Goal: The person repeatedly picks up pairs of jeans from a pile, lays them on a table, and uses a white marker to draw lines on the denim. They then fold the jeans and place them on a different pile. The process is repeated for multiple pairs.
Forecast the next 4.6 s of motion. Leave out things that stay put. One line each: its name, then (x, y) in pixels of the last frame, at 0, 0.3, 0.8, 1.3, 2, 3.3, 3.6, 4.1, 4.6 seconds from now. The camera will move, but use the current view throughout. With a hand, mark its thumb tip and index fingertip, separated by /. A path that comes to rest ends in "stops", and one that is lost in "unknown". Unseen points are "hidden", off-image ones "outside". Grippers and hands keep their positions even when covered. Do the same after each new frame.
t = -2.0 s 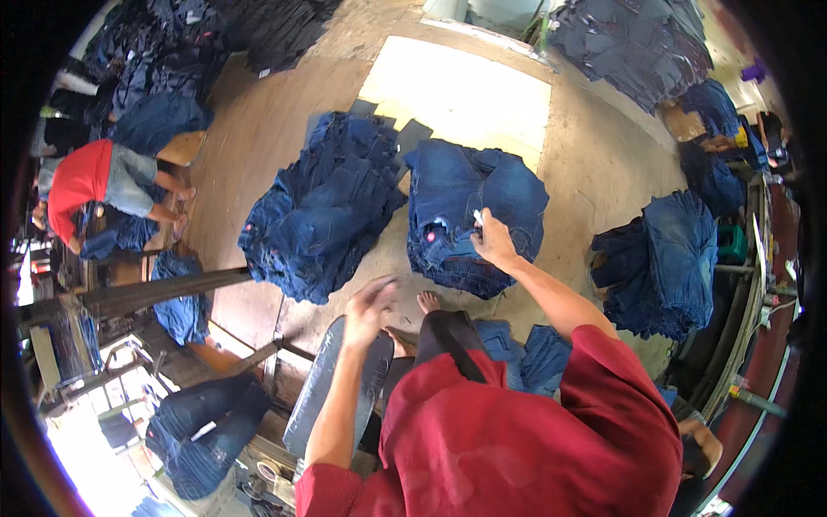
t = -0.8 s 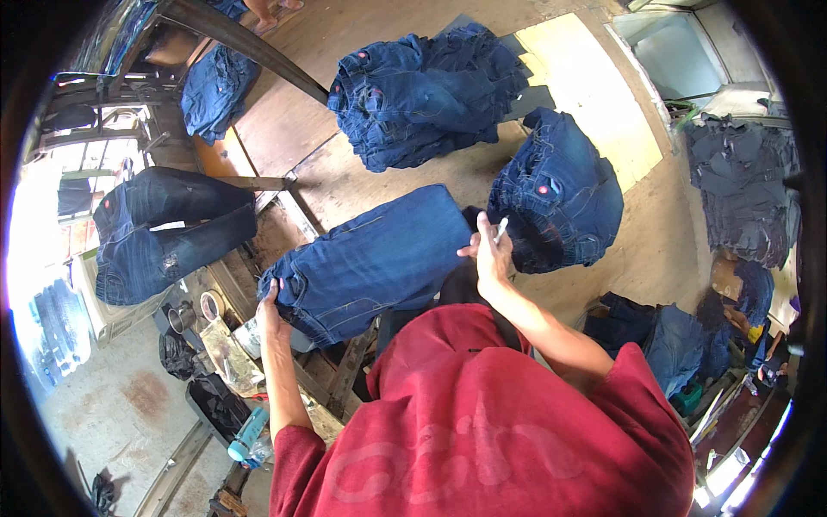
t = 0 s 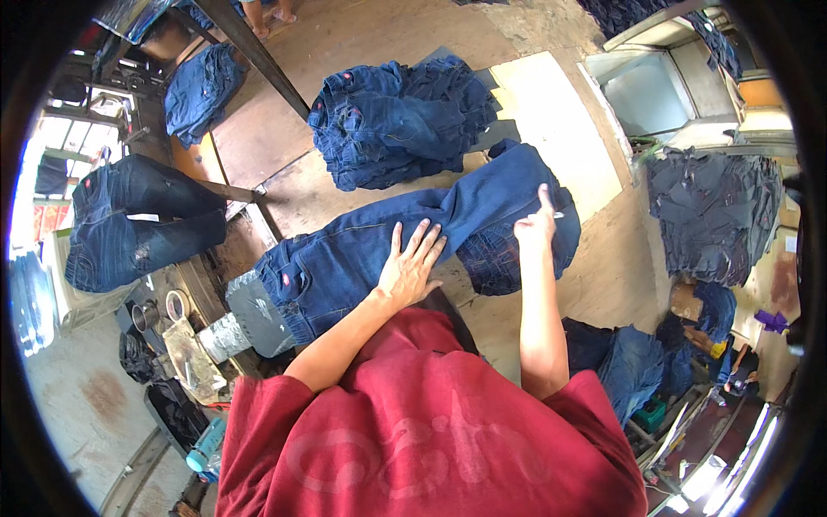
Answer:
blue denim jeans: (375, 252) (386, 247) (362, 259) (377, 253) (346, 282) (340, 274) (344, 275) stops
white marker: (556, 216) (634, 209) (300, 320) (581, 150) (381, 262) (361, 247) (371, 267) (371, 263) (371, 256)
left hand: (442, 284)/(444, 240) (446, 280)/(446, 236) (461, 272)/(457, 247) (358, 284)/(332, 246) (385, 214)/(358, 221) (379, 191)/(359, 208) stops
right hand: (543, 183)/(536, 191) (598, 173)/(604, 194) (302, 306)/(299, 303) (517, 138)/(555, 167) (380, 265)/(381, 250) (360, 243)/(359, 239) (370, 264)/(367, 256) (369, 260)/(368, 255) (369, 252)/(368, 252)

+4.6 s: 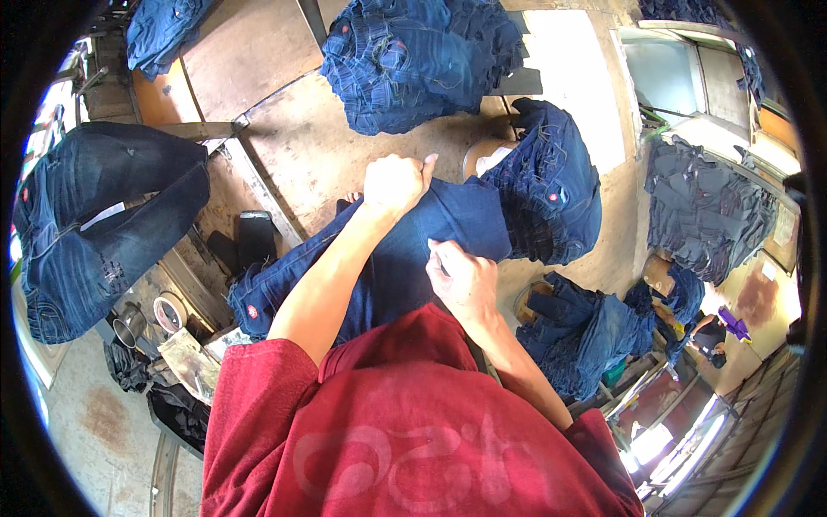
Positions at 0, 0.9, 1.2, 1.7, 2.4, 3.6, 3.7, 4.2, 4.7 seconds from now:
blue denim jeans: (392, 258) (389, 260) (391, 259) (388, 261) (378, 275) (385, 263) (378, 266) (372, 253) (375, 251)
white marker: (438, 256) (436, 249) (437, 244) (472, 235) (518, 224) (542, 200) (540, 209) (347, 281) (349, 272)
left hand: (433, 161)/(411, 176) (434, 160)/(410, 177) (434, 160)/(410, 176) (401, 200)/(366, 189) (337, 269)/(329, 241) (349, 244)/(342, 237) (344, 244)/(338, 238) (344, 242)/(345, 233) (345, 241)/(345, 234)
right hand: (435, 250)/(435, 250) (435, 247)/(436, 248) (432, 242)/(432, 236) (528, 240)/(509, 246) (514, 226)/(515, 220) (528, 186)/(531, 196) (533, 200)/(551, 201) (343, 275)/(341, 267) (346, 271)/(346, 268)

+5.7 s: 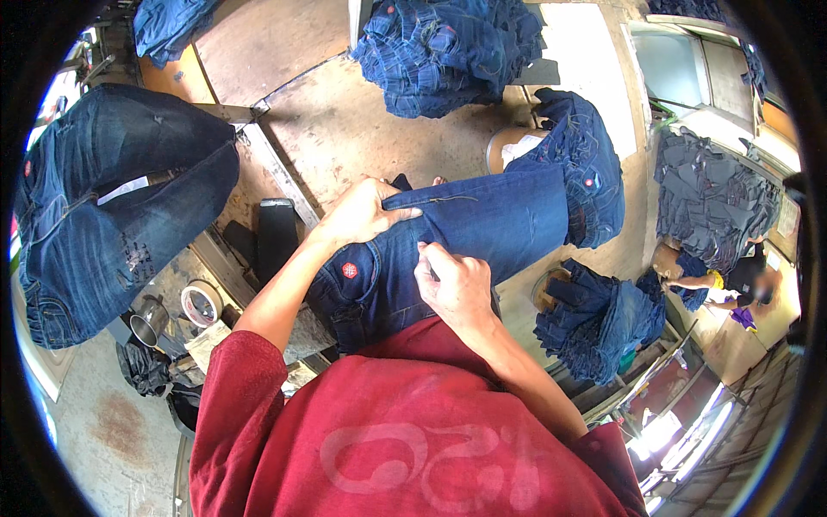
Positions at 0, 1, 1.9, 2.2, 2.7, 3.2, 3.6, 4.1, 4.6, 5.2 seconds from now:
right hand: (426, 256)/(424, 250) (426, 247)/(426, 246) (430, 264)/(427, 257) (431, 263)/(434, 262) (434, 259)/(434, 255) (438, 263)/(435, 255) (440, 262)/(437, 254) (442, 258)/(442, 253) (437, 260)/(437, 254) (434, 262)/(434, 259)

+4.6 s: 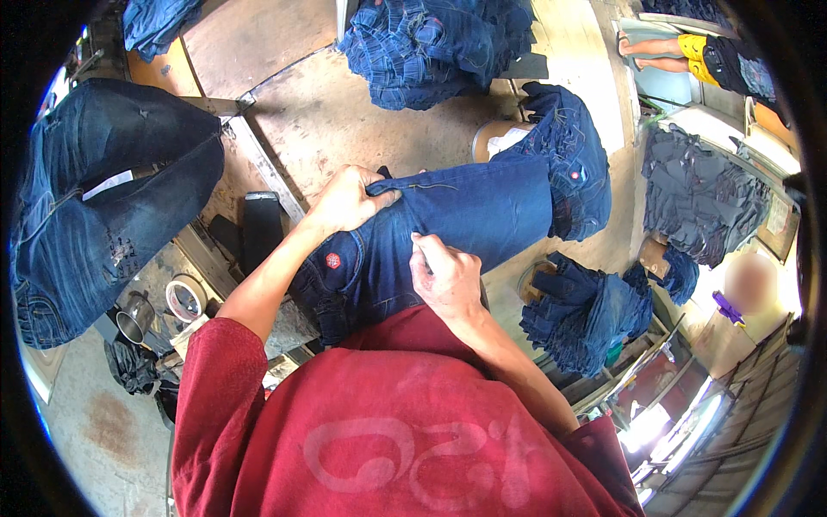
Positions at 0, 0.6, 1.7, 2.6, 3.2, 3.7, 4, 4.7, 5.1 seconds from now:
blue denim jeans: (429, 224) (428, 227) (412, 243) (413, 242) (410, 248) (415, 252) (420, 256) (416, 251) (412, 253)
white marker: (421, 252) (419, 259) (488, 240) (489, 274) (468, 307) (440, 336) (427, 342) (427, 336) (428, 324)
left hand: (392, 197)/(387, 195) (393, 197)/(382, 198) (340, 303)/(285, 293) (385, 332)/(384, 297) (375, 334)/(375, 298) (380, 338)/(382, 307) (381, 340)/(385, 307) (376, 339)/(378, 300) (379, 337)/(379, 301)
right hand: (420, 251)/(420, 246) (416, 253)/(416, 250) (485, 239)/(479, 228) (486, 278)/(478, 267) (469, 310)/(463, 302) (439, 338)/(442, 335) (425, 347)/(437, 347) (429, 335)/(437, 333) (434, 330)/(433, 319)

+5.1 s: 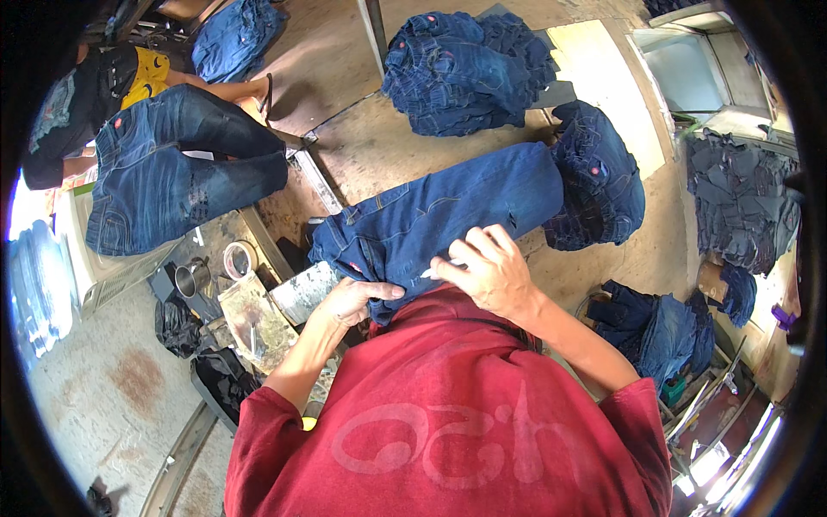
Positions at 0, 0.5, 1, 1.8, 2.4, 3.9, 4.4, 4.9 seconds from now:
blue denim jeans: (429, 222) (423, 219) (418, 217) (442, 218) (451, 215) (489, 198) stops
white marker: (435, 271) (423, 261) (416, 262) (526, 172) (532, 174) (518, 218) (547, 218) (525, 233)
left hand: (398, 297)/(403, 268) (399, 290)/(401, 255) (400, 294)/(401, 257) (412, 189)/(403, 193) (441, 224)/(405, 210) (506, 230)/(500, 219) (501, 252)/(509, 227) (493, 260)/(502, 238)
right hand: (441, 278)/(440, 266) (432, 268)/(429, 254) (423, 268)/(420, 255) (522, 168)/(519, 180) (534, 166)/(524, 177) (508, 223)/(508, 228) (550, 230)/(553, 228) (524, 252)/(528, 246)

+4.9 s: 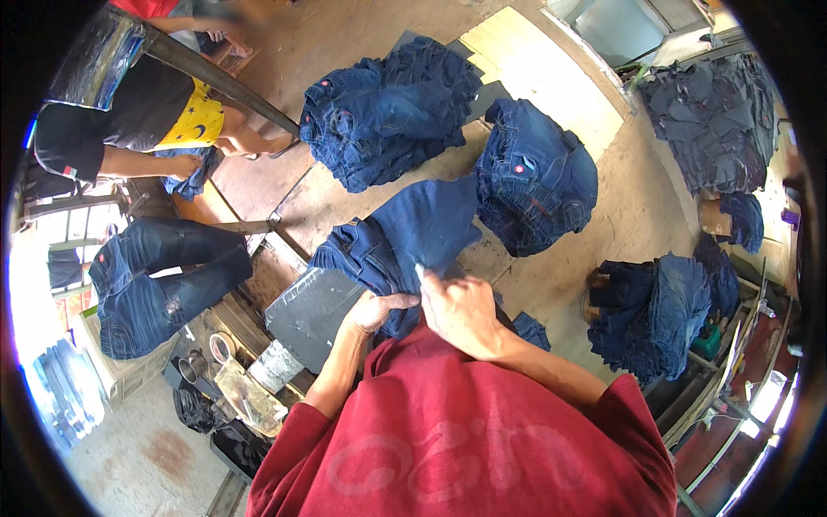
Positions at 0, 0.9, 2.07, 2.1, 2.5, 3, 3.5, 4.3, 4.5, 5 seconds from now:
blue denim jeans: (398, 243) (382, 262) (369, 281) (367, 284) (378, 278) (373, 277) (366, 279) (385, 276) (385, 273) (368, 271)
white marker: (421, 273) (490, 207) (515, 213) (517, 210) (515, 204) (521, 182) (366, 259) (525, 193) (518, 193) (367, 263)
left hand: (413, 302)/(420, 278) (369, 374)/(367, 343) (358, 371)/(350, 354) (350, 376)/(341, 359) (337, 223)/(314, 209) (377, 207)/(362, 228) (378, 206)/(367, 223) (381, 210)/(379, 231) (381, 200)/(370, 209) (370, 192)/(365, 189)
right hand: (426, 291)/(428, 284) (471, 203)/(478, 219) (478, 214)/(482, 227) (487, 205)/(489, 219) (487, 193)/(493, 192) (506, 186)/(523, 187) (370, 265)/(362, 247) (501, 188)/(513, 200) (499, 191)/(508, 202) (368, 264)/(362, 257)

